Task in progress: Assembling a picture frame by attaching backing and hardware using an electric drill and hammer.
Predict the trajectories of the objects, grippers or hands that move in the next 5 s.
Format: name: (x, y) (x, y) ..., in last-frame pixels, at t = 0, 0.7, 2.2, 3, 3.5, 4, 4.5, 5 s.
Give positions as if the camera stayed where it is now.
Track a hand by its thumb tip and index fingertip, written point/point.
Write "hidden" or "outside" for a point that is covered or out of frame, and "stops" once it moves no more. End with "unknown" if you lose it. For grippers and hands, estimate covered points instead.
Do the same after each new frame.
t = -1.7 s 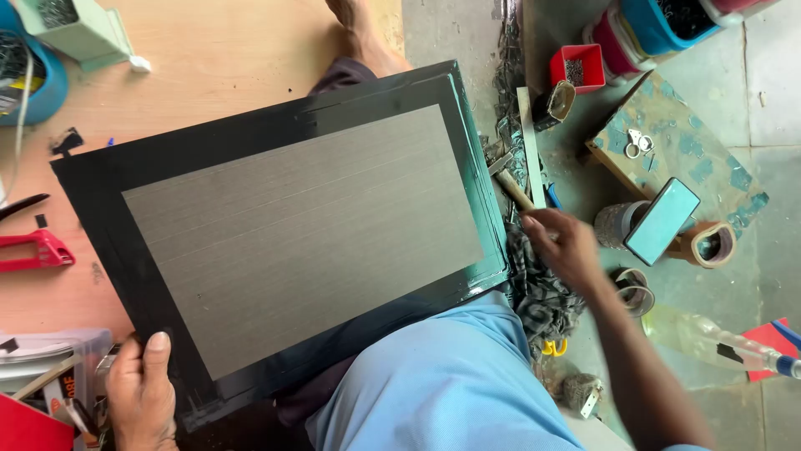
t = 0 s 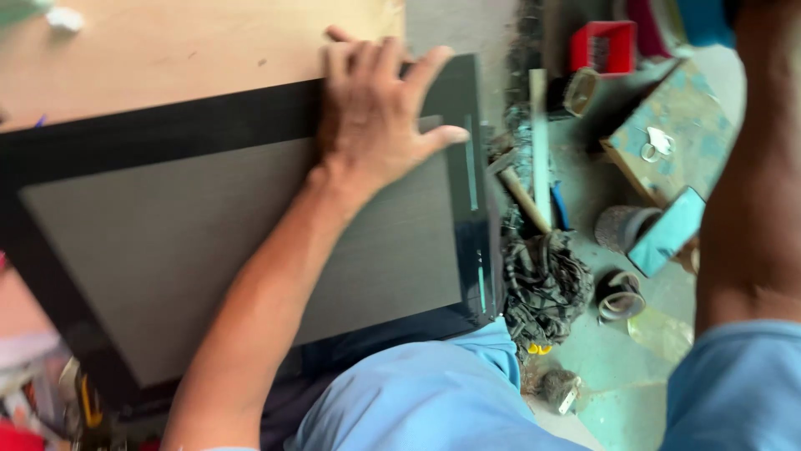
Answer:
black picture frame: (244, 251) (266, 226) (410, 206) (393, 194) (405, 206) (423, 194) (419, 208) (399, 222)
left hand: (468, 146)/(447, 57) (461, 164)/(471, 66) (450, 182)/(457, 103) (413, 173)/(456, 115) (417, 167)/(455, 117) (411, 159)/(450, 112) (415, 162)/(454, 108) (425, 157)/(461, 102)
right hand: (775, 5)/(760, 14) (773, 26)/outside (515, 112)/(527, 99) (442, 165)/(452, 143) (444, 160)/(454, 141) (453, 158)/(463, 135) (456, 155)/(465, 133) (459, 152)/(469, 126)

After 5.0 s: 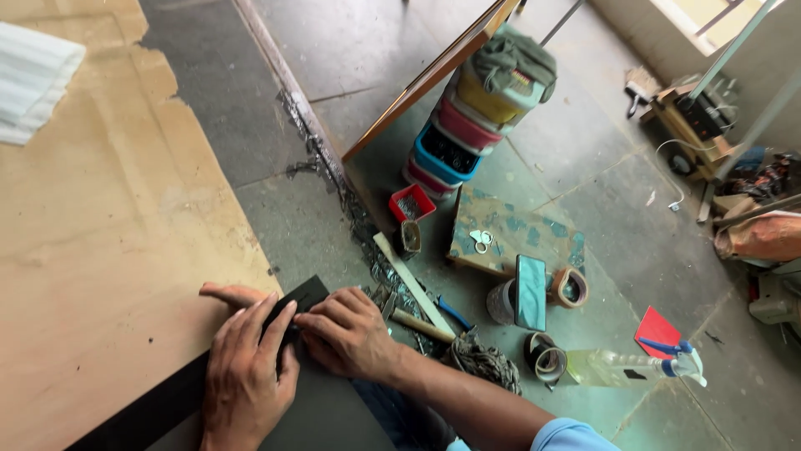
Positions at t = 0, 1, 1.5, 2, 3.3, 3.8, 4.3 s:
black picture frame: (288, 423) outside outside (269, 428) (261, 425) outside outside
small black hanger tab: (294, 324) (281, 318) (281, 318) (281, 318) (283, 322) (281, 314) (299, 311)
small metal screw: hidden hidden hidden hidden (349, 273) (330, 302) (310, 310)
left hand: (287, 352)/(287, 301) (295, 328)/(267, 281) (296, 338)/(280, 289) (295, 342)/(273, 295) (292, 335)/(277, 297) (293, 323)/(276, 302) (304, 319)/(295, 305)
right hand: (305, 336)/(298, 317) (388, 221)/(386, 211) (414, 197)/(418, 192) (406, 192)/(405, 190) (360, 266)/(353, 263) (338, 298)/(338, 296) (317, 308)/(316, 304)

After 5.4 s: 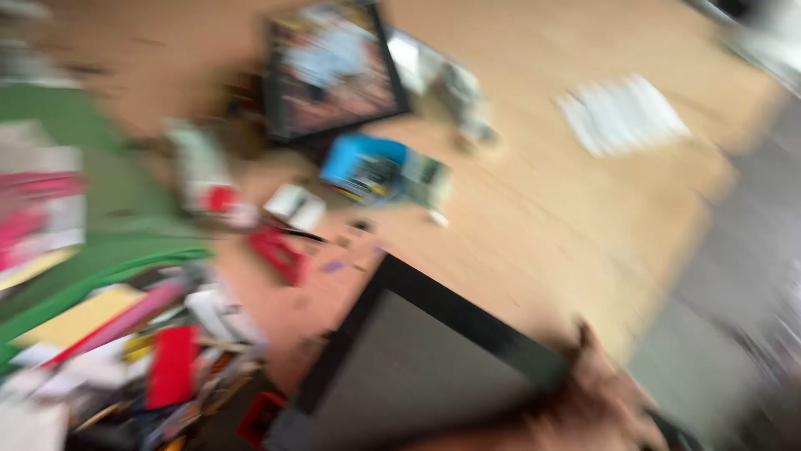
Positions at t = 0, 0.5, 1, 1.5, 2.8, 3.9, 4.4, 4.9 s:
black picture frame: (438, 376) (546, 406) (533, 421) (531, 410) (535, 426) (510, 403) (537, 418) (547, 402)
small black hanger tab: hidden hidden (581, 373) (584, 373) (592, 372) (615, 392) (614, 390) (573, 377)
small metal screw: hidden hidden hidden (603, 385) (605, 380) (630, 399) (625, 396) (578, 381)
left hand: (569, 363)/(575, 352) (567, 377)/(584, 357) (550, 380)/(570, 360) (553, 377)/(567, 356) (556, 370)/(570, 348) (577, 391)/(590, 372) (575, 392)/(589, 370) (531, 378)/(549, 352)
right hand: (629, 438)/(618, 427) (596, 372)/(597, 378) (595, 376)/(604, 391) (636, 391)/(629, 383) outside outside outside outside

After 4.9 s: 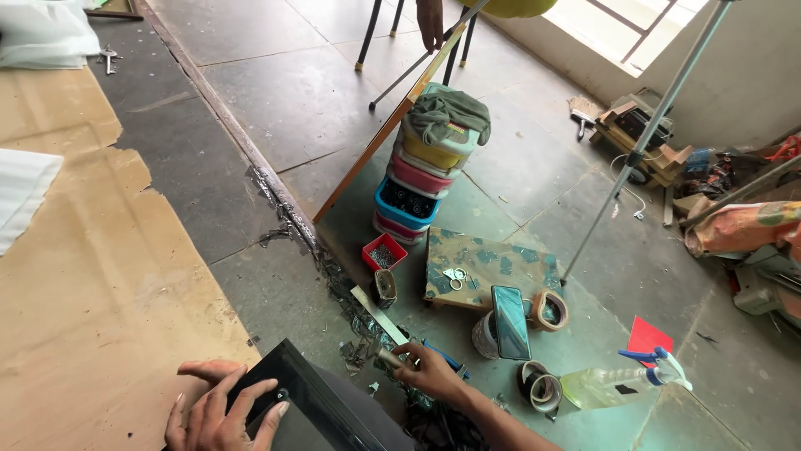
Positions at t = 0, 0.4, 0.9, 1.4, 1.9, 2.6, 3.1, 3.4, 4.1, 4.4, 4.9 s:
black picture frame: (300, 420) outside outside outside outside outside outside outside outside outside outside
wooden-handled claw hammer: (396, 361) (392, 342) (358, 329) (315, 341) (388, 306) (493, 400) outside (503, 429) stops
camouflage rag: (444, 423) (444, 423) (444, 423) (444, 423) (444, 423) (419, 399) outside outside stops
small black hanger tab: (280, 395) (224, 385) stops
small metal screw: (284, 395) (225, 381) stops
left hand: (280, 418)/(268, 386) (290, 393)/(229, 341) (284, 389)/(222, 340) (277, 391)/(218, 344) (263, 398)/(220, 351) outside/(323, 397) (245, 404)/(210, 380) (235, 407)/(203, 384) (232, 407)/(207, 383) (232, 410)/(210, 384) (246, 405)/(211, 358)
right hand: (399, 373)/(398, 350) (387, 356)/(376, 336) (330, 367)/(307, 356) (345, 359)/(310, 343) (378, 341)/(377, 326) (432, 447)/(422, 410) outside outside (496, 311)/(503, 296) outside/(427, 427) outside/(415, 409)

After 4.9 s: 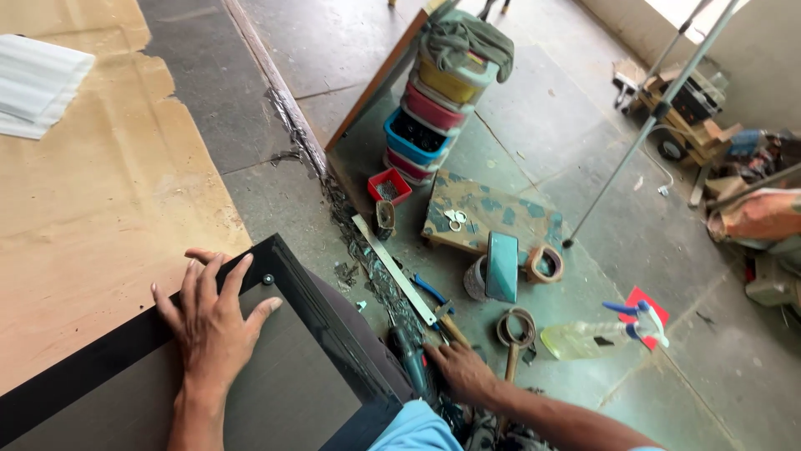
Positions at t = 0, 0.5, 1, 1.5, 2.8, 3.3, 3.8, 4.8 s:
black picture frame: (225, 388) (205, 408) outside outside (149, 445) (150, 449) (168, 438) (182, 435)
cordless electric drill: (416, 363) (430, 291) (360, 282) (282, 264) hidden (300, 214) (252, 235) (265, 241)
small black hanger tab: (268, 279) (260, 280) (250, 272) (249, 284) (247, 269) (253, 268) (244, 277) (251, 277)
left hand: (276, 307)/(247, 261) (268, 286)/(260, 273) (268, 275)/(261, 263) (272, 276)/(269, 269) (263, 261)/(257, 259) (267, 260)/(262, 261) (259, 280)/(255, 269) (260, 286)/(254, 276)
right hand: (445, 384)/(426, 340) (428, 323)/(428, 282) (414, 299)/(395, 277) (345, 271)/(311, 245) unknown

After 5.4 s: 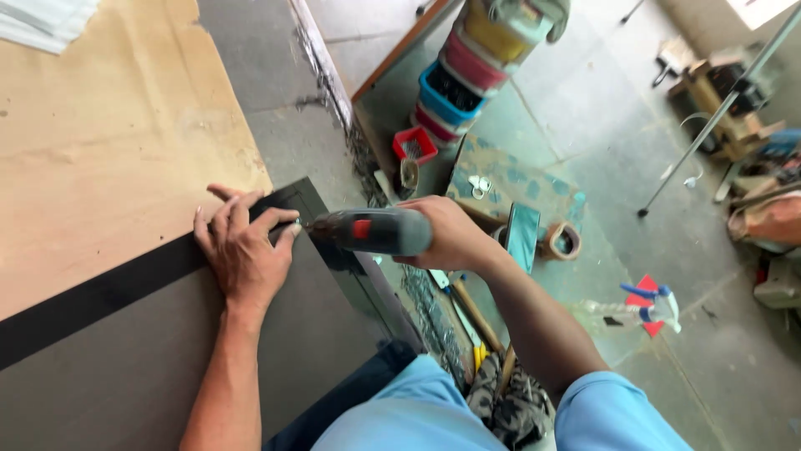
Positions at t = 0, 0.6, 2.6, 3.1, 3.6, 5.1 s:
black picture frame: (200, 357) (209, 340) (209, 340) (209, 340) (209, 340) (207, 387)
cordless electric drill: (376, 232) (353, 391) (351, 399) (352, 373) (332, 351) (453, 180)
small black hanger tab: (293, 223) (291, 219) (291, 219) hidden hidden (318, 220)
left hand: (295, 231)/(290, 216) (228, 298)/(275, 313) (268, 329)/(309, 320) (279, 322)/(321, 306) (298, 302)/(323, 303) (304, 213)/(316, 211)
right hand: (398, 262)/(388, 225) (356, 365)/(338, 335) unknown

